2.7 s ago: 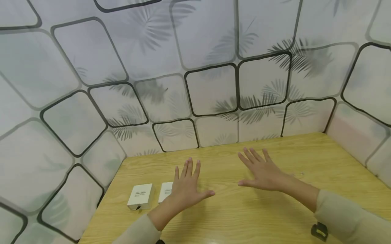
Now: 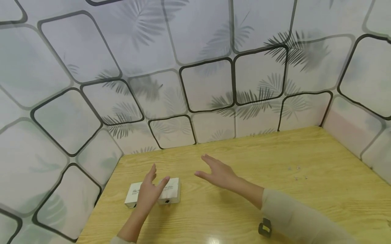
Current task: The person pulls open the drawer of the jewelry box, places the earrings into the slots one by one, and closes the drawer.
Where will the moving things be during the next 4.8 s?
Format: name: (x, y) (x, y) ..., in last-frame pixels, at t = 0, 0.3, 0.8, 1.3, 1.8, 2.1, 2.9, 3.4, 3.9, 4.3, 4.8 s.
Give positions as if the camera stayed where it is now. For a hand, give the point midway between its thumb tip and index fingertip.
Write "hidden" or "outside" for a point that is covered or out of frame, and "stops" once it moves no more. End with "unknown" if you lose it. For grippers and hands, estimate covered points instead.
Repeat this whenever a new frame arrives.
white drawer jewelry box: (170, 190) (170, 190) (170, 190) (170, 190) (173, 190) (173, 188) (173, 187) (177, 191) (188, 189) (194, 190) (196, 189)
left hand: (162, 170) (161, 173) (159, 175) (160, 180) (161, 183) (161, 183) (163, 184) (166, 184) (171, 183) (175, 183) (178, 182)
right hand: (199, 164) (195, 166) (193, 169) (189, 174) (182, 181) (177, 184) (177, 183) (181, 182) (186, 180) (190, 180) (193, 179)

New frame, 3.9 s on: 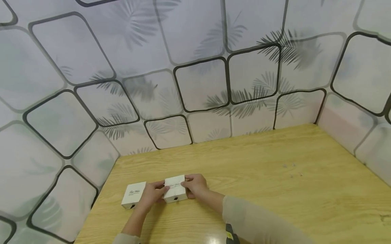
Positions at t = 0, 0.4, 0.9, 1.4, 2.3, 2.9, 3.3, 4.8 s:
white drawer jewelry box: (175, 188) (180, 187) (182, 187) (186, 185) (193, 185) (197, 183) (201, 183) (217, 179)
left hand: (168, 183) (172, 183) (174, 182) (178, 181) (184, 181) (189, 180) (192, 179) (208, 175)
right hand: (183, 180) (186, 179) (189, 179) (193, 178) (200, 177) (205, 176) (208, 176) (225, 172)

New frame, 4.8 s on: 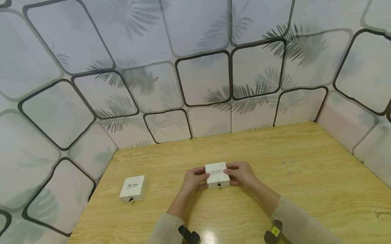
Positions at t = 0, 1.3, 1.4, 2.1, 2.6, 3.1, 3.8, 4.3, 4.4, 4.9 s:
white drawer jewelry box: (217, 175) (230, 173) (231, 174) (234, 173) stops
left hand: (208, 171) (221, 169) (222, 169) stops
right hand: (225, 168) (238, 167) (239, 167) (242, 167) (244, 168) (250, 175) (249, 185) (239, 183) (237, 183) (235, 183)

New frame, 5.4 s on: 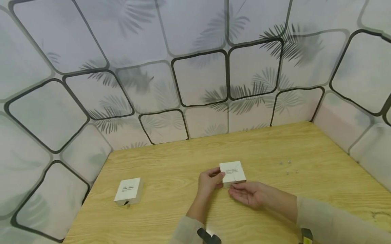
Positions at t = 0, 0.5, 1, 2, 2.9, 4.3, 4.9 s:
right hand: (233, 185) (233, 188) (233, 191) (235, 198) (237, 202) (238, 206) (243, 210)

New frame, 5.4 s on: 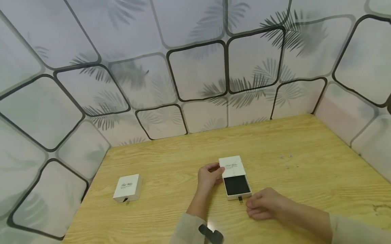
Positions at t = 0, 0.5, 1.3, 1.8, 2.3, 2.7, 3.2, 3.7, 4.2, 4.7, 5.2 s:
small stud earring: (288, 167) (288, 167) hidden hidden hidden hidden hidden hidden (278, 166) (271, 169) (267, 170)
right hand: (246, 206) (256, 193) (265, 175) (277, 166) (284, 165) (286, 167) (285, 167) (285, 166) (278, 166) (268, 170) (265, 170)

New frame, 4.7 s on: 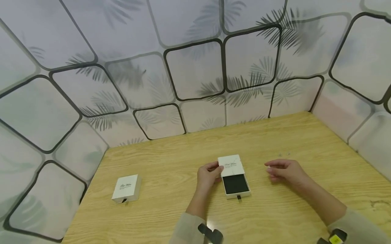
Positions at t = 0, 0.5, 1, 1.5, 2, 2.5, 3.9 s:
small stud earring: (269, 167) (265, 167) (261, 167) (255, 170) (245, 174) (237, 178) (229, 181)
right hand: (266, 168) (263, 168) (259, 167) (253, 170) (243, 175) (235, 178) (228, 183)

